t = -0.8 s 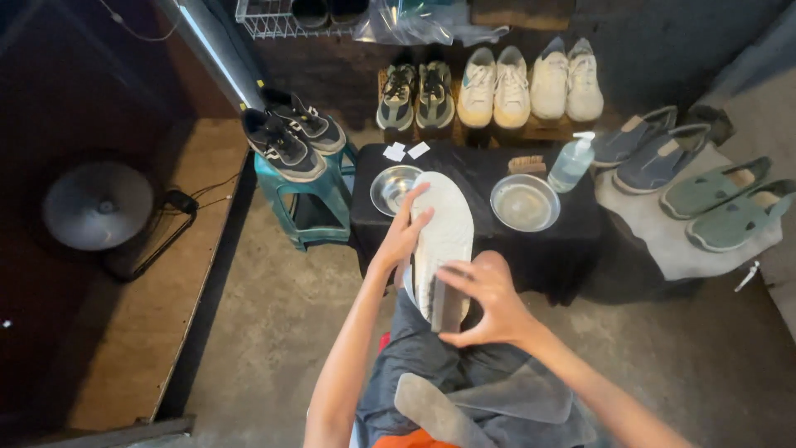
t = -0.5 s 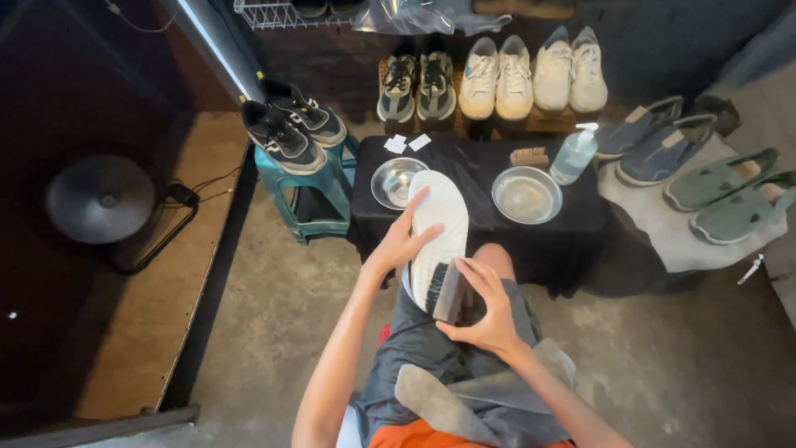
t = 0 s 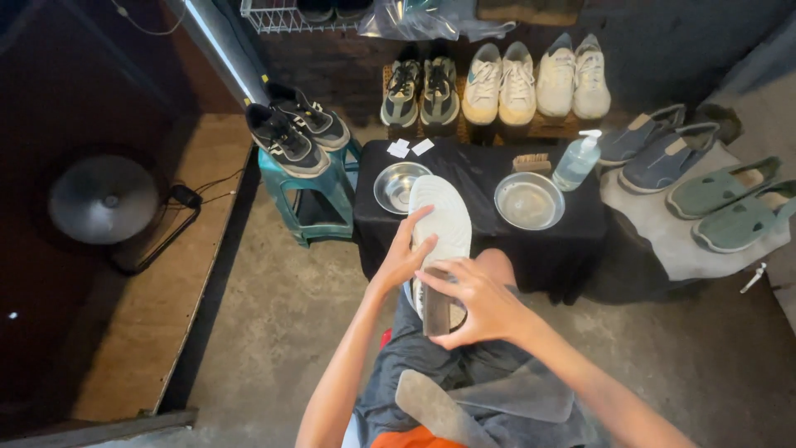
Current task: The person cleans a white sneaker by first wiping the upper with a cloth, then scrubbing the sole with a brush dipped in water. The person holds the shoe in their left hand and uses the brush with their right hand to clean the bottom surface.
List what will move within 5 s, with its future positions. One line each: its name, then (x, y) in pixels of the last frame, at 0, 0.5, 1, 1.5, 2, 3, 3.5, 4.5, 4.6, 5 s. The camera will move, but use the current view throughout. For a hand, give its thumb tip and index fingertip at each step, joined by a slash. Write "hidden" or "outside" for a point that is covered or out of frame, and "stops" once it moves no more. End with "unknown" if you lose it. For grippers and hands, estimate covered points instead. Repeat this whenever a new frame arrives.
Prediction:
white sneaker: (440, 246) (441, 244) (445, 239) (441, 236) (451, 239) (445, 241) (441, 230) stops
dark-bristled scrub brush: (434, 302) (436, 271) (476, 254) (466, 293) (460, 274) (547, 185) (533, 192) (543, 194) (549, 188) (551, 189)
left hand: (437, 234)/(432, 202) (438, 232)/(435, 200) (441, 224)/(437, 193) (437, 223)/(434, 191) (449, 229)/(447, 195) (439, 228)/(437, 196) (431, 217)/(429, 189) (419, 222)/(416, 195) stops
right hand: (431, 328)/(422, 263) (424, 296)/(439, 236) (456, 298)/(464, 237) (462, 323)/(455, 259) (448, 296)/(461, 234) (527, 194)/(566, 163) (514, 202)/(549, 179) (523, 192)/(565, 173) stops

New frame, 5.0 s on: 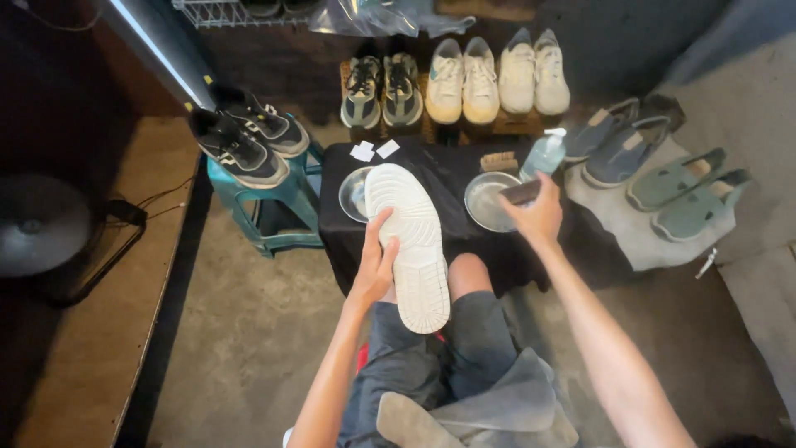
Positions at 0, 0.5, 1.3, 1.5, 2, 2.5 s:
white sneaker: (413, 248) (419, 246) (429, 244) stops
dark-bristled scrub brush: (520, 194) (492, 216) (452, 336) (450, 285) (458, 299) (459, 295)
left hand: (392, 239)/(388, 208) (406, 239)/(400, 206) (415, 230)/(418, 200) stops
right hand: (497, 201)/(533, 177) (475, 239)/(504, 187) (452, 355)/(428, 302) (449, 323)/(439, 261) (457, 332)/(441, 274) (454, 327)/(447, 267)

